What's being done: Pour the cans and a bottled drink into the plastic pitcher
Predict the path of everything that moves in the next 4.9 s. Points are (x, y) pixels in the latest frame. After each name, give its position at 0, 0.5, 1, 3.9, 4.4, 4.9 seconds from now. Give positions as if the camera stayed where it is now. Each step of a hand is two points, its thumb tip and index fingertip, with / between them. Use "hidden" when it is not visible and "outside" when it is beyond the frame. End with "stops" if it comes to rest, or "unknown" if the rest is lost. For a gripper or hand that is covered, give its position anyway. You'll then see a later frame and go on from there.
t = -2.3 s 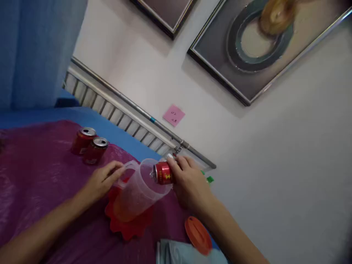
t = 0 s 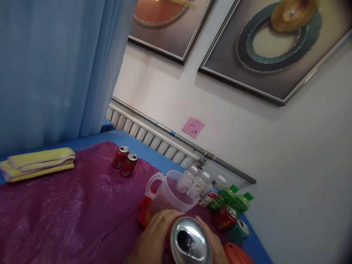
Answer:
red drink can: (186, 243) (133, 177) (147, 221) (136, 174) stops
red drink can: (224, 219) (224, 219) (224, 219) (224, 219) (224, 217) (224, 226)
left hand: (185, 255)/(186, 216) (139, 184)/(131, 169) (156, 238)/(146, 206) unknown

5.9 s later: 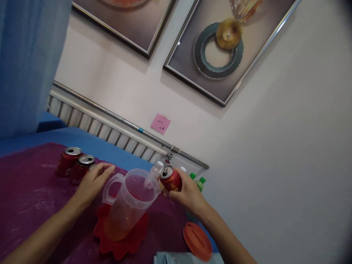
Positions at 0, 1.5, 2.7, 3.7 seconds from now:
red drink can: (171, 180) (158, 177) (154, 176) (158, 170)
left hand: (114, 166)/(113, 167) (113, 179)/(110, 191) (114, 179)/(112, 189) (113, 180)/(110, 192)
right hand: (170, 192)/(168, 174) (166, 176)/(156, 163) (160, 175)/(151, 164) (162, 171)/(157, 159)

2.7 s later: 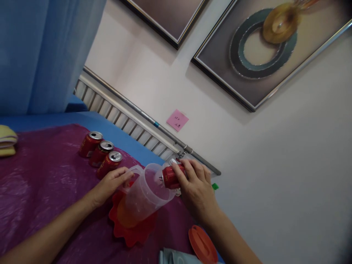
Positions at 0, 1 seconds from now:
red drink can: (174, 176) (179, 170)
right hand: (180, 176)/(173, 163) (184, 172)/(181, 159)

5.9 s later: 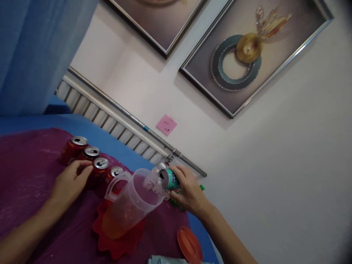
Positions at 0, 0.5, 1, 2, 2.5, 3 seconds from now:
teal drink can: (171, 179) (164, 178) (160, 180) (159, 180) (162, 176) (163, 174)
right hand: (174, 188)/(167, 168) (172, 182)/(160, 168) (167, 181)/(153, 170) (169, 180)/(154, 170) (171, 184)/(158, 166) (171, 183)/(160, 164)

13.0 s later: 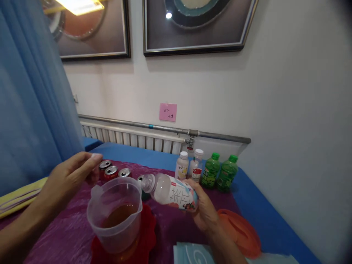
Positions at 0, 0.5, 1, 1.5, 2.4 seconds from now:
clear bottle with white fruit-print label: (172, 192) (162, 179) (140, 175) (117, 177) (149, 184)
white bottle cap: (96, 157) (85, 176) (74, 195) (64, 214) (111, 175)
right hand: (186, 177)/(183, 181) (171, 158)/(173, 162) (143, 154)/(150, 151) (121, 170)/(122, 153) (166, 168)/(164, 171)

